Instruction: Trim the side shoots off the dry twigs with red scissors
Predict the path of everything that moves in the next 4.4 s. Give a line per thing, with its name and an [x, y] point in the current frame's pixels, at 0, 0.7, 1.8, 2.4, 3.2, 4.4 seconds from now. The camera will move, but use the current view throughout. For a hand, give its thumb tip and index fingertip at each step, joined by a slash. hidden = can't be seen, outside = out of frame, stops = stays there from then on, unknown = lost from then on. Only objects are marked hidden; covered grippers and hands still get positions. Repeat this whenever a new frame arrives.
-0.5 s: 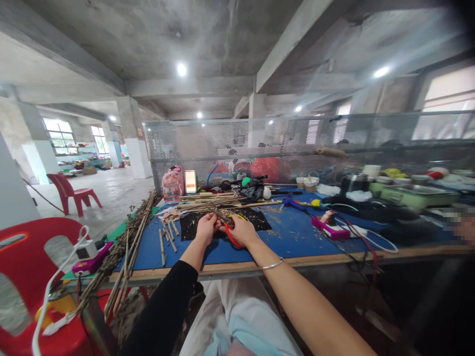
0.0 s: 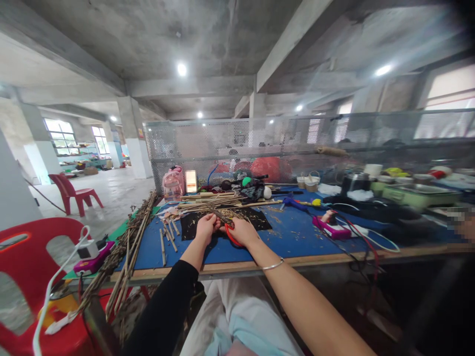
red scissors: [229, 231] [229, 232] [229, 231] [228, 232] [228, 231] [242, 228]
left hand: [219, 213]/[218, 216] [221, 216]/[220, 215] [216, 211]/[217, 214] [217, 214]/[218, 215] [215, 214]/[218, 217] [208, 212]/[208, 217]
right hand: [221, 229]/[232, 227] [221, 228]/[231, 223] [221, 229]/[229, 222] [221, 227]/[230, 226] [221, 227]/[232, 227] [235, 229]/[246, 228]

